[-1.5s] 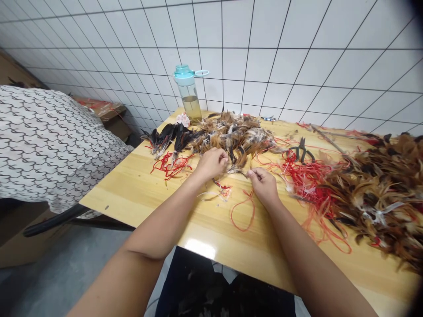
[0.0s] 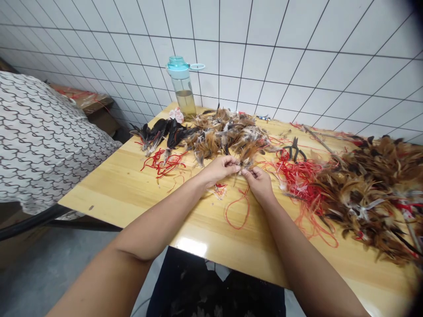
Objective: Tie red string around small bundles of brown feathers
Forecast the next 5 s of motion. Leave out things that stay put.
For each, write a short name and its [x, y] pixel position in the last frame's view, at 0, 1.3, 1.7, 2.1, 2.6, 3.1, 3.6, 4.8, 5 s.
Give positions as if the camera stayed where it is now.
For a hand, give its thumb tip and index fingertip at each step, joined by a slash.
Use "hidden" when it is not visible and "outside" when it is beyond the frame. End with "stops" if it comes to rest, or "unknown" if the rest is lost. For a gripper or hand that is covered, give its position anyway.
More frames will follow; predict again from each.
left hand: [244, 169]/[238, 169] [242, 171]/[239, 172] [241, 171]/[241, 165] [231, 161]/[235, 153] [236, 157]/[236, 158] [235, 158]/[239, 159] [239, 167]/[248, 168] [234, 175]/[236, 179] [233, 167]/[236, 171]

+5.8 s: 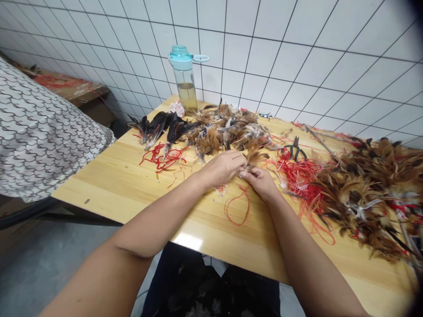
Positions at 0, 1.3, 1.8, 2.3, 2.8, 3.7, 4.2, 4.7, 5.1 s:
small bundle of brown feathers: [252, 158] [249, 160] [245, 152] [246, 153] [248, 159] [246, 152] [249, 154] [245, 151] [240, 148]
left hand: [243, 167]/[244, 169] [245, 168]/[236, 171] [245, 162]/[235, 167] [249, 163]/[240, 166] [247, 169]/[238, 171] [248, 162]/[238, 167] [253, 165]/[242, 168] [252, 166]/[244, 168] [247, 163]/[239, 162]
right hand: [239, 173]/[245, 179] [241, 173]/[238, 174] [242, 169]/[240, 169] [244, 169]/[240, 173] [242, 171]/[241, 176] [241, 170]/[239, 168] [243, 169]/[242, 177] [245, 167]/[241, 177] [242, 168]/[241, 168]

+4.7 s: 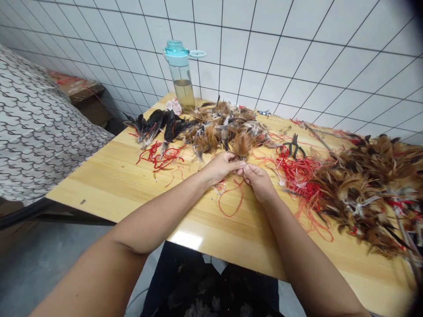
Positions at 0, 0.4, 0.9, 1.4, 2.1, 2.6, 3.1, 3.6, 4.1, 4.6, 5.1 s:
small bundle of brown feathers: [243, 149] [238, 146] [242, 151] [254, 146] [258, 145] [257, 143] [252, 145] [246, 147] [249, 146] [251, 144] [243, 148]
small dark feather: hidden hidden hidden [209, 175] [209, 175] [211, 175] [240, 157] hidden hidden hidden hidden
left hand: [250, 164]/[243, 166] [245, 161]/[238, 160] [248, 169]/[244, 162] [201, 134]/[204, 130] [202, 147]/[203, 148] [201, 171]/[204, 173] [247, 154]/[237, 155] [245, 161]/[240, 162] [218, 157]/[215, 158] [203, 192]/[202, 191] [210, 182]/[207, 183]
right hand: [243, 165]/[240, 175] [241, 166]/[239, 166] [239, 168]/[240, 175] [250, 163]/[254, 169] [255, 160]/[257, 165] [255, 159]/[254, 166] unknown

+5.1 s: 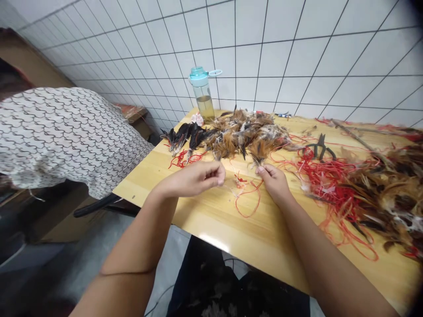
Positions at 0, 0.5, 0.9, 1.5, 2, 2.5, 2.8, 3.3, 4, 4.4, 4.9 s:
small bundle of brown feathers: [258, 152] [262, 152] [261, 151] [262, 151] [258, 154] [249, 150] [247, 151] [248, 152] [249, 152] [247, 152] [253, 155]
left hand: [224, 183]/[222, 183] [262, 161]/[253, 156] [260, 162]/[251, 157] [261, 163]/[252, 156] [262, 167]/[255, 169] [254, 160]/[250, 164] [254, 161]/[250, 165] [256, 163]/[250, 168] [258, 165]/[252, 170] [257, 162]/[250, 168] [258, 170]/[251, 172]
right hand: [258, 168]/[256, 174] [257, 166]/[254, 170] [256, 167]/[254, 172] [256, 168]/[255, 173] [254, 169]/[253, 175] [251, 171]/[250, 172] [250, 172]/[251, 174] [251, 173]/[250, 175] [252, 173]/[252, 176] [254, 169]/[252, 173] [251, 172]/[252, 176]

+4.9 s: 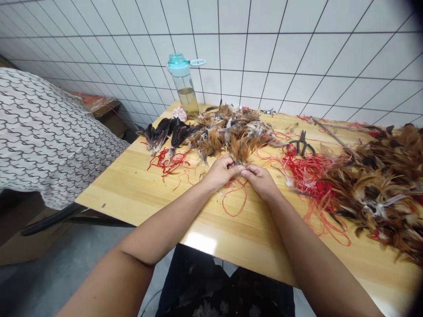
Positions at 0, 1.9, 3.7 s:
small bundle of brown feathers: [241, 152] [247, 148] [252, 149]
left hand: [246, 168]/[238, 170] [213, 153]/[216, 151] [240, 162]/[233, 160]
right hand: [239, 171]/[240, 174] [247, 164]/[250, 173] [250, 162]/[247, 168]

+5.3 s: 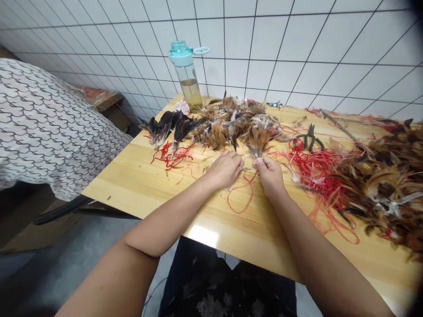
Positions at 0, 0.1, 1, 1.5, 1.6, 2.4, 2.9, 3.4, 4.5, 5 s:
small bundle of brown feathers: [258, 142] [257, 141] [250, 147] [257, 143] [257, 142] [260, 142] [254, 144] [251, 146] [250, 148] [269, 139]
left hand: [240, 166]/[241, 168] [239, 164]/[241, 166] [242, 161]/[241, 165] [233, 149]/[234, 147] [233, 154]/[236, 153] [235, 158]/[236, 161] [247, 157]/[243, 158] [249, 158]/[242, 156] [251, 164]/[246, 160] [243, 159]/[243, 157]
right hand: [255, 157]/[254, 165] [255, 158]/[253, 166] [244, 168]/[242, 174] [253, 159]/[253, 167] unknown

